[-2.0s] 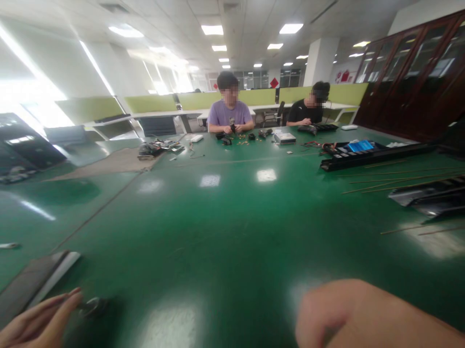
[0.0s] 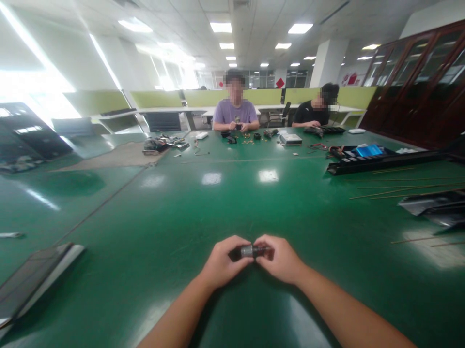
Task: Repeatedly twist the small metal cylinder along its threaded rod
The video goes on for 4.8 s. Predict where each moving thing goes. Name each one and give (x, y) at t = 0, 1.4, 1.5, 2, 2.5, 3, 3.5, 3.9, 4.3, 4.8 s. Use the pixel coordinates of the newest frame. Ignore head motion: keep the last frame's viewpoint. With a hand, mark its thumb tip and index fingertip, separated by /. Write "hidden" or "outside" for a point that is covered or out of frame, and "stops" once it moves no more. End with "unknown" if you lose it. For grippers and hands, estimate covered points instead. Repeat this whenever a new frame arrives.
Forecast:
right hand: (260, 259)/(254, 250) (260, 257)/(256, 256) (260, 258)/(256, 256) (262, 261)/(260, 260) (262, 260)/(261, 259) (262, 259)/(261, 257) (262, 258)/(262, 257) (264, 257)/(264, 255) stops

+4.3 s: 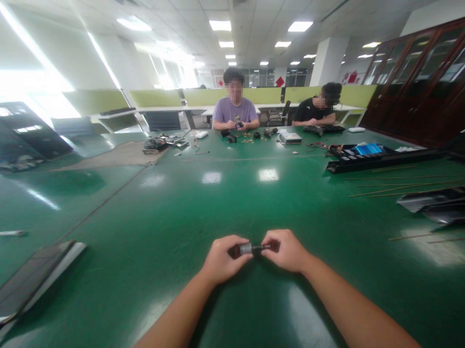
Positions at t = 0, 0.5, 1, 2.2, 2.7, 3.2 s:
small metal cylinder with threaded rod: (247, 248) (246, 248) (246, 247) (159, 245) (120, 277) outside
left hand: (251, 255)/(249, 245) (250, 254)/(249, 244) (250, 253)/(249, 242) (182, 245)/(175, 238) unknown
right hand: (265, 252)/(265, 251) (266, 251)/(266, 250) (267, 249)/(267, 248) (269, 244)/(269, 241) (266, 247)/(265, 244) (265, 270)/(259, 260)

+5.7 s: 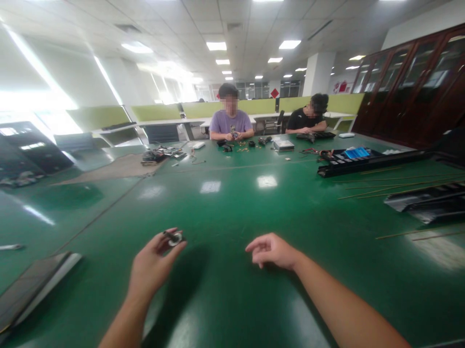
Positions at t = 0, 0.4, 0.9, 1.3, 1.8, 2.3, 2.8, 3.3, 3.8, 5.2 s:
small metal cylinder with threaded rod: (174, 238) (239, 233) (242, 245) stops
left hand: (184, 242)/(178, 233) (240, 242)/(244, 227) (246, 254)/(248, 244) (246, 255)/(247, 245) (247, 255)/(247, 246) (248, 256)/(248, 247) (247, 257)/(247, 246) (246, 256)/(246, 245) (246, 256)/(246, 245) (244, 252)/(244, 242)
right hand: (253, 261)/(247, 252) (258, 248)/(253, 225) (255, 253)/(249, 241) (255, 253)/(250, 246) (255, 253)/(250, 249) (254, 255)/(252, 253) (254, 255)/(252, 253) (254, 254)/(253, 252) (254, 254)/(254, 252) (257, 250)/(256, 248)

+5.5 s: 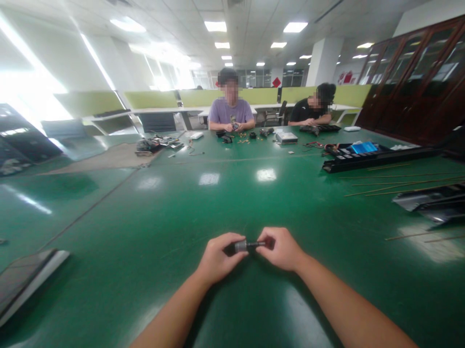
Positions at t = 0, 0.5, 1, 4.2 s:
small metal cylinder with threaded rod: (242, 246) (240, 245) (240, 244) outside
left hand: (245, 252)/(245, 241) (244, 251)/(244, 240) (243, 250)/(242, 239) (182, 287)/(170, 261)
right hand: (259, 249)/(260, 247) (260, 247)/(261, 246) (261, 246)/(261, 245) (253, 266)/(249, 258)

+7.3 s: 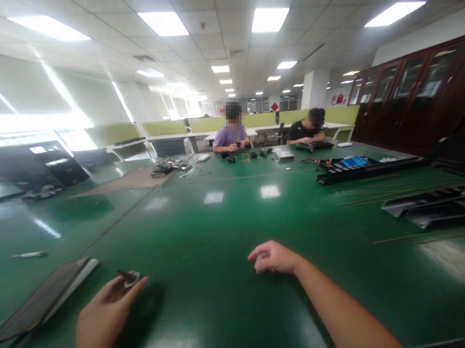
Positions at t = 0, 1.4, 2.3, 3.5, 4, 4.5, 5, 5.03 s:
right hand: (254, 271)/(248, 261) (256, 249)/(256, 241) (252, 257)/(250, 249) (252, 255)/(250, 253) (252, 255)/(252, 252) stops

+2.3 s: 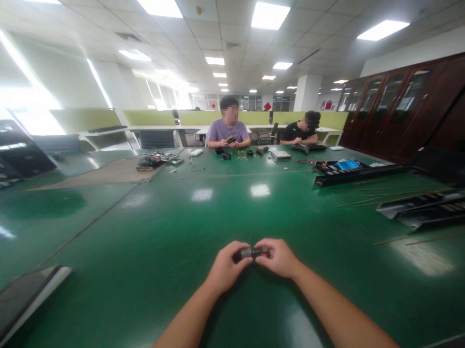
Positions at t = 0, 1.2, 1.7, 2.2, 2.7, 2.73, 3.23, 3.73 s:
right hand: (257, 260)/(254, 251) (258, 257)/(256, 255) (258, 257)/(256, 254) (259, 256)/(258, 254) (261, 255)/(260, 253) (261, 255)/(260, 253) (263, 254)/(263, 253) (265, 254)/(265, 254)

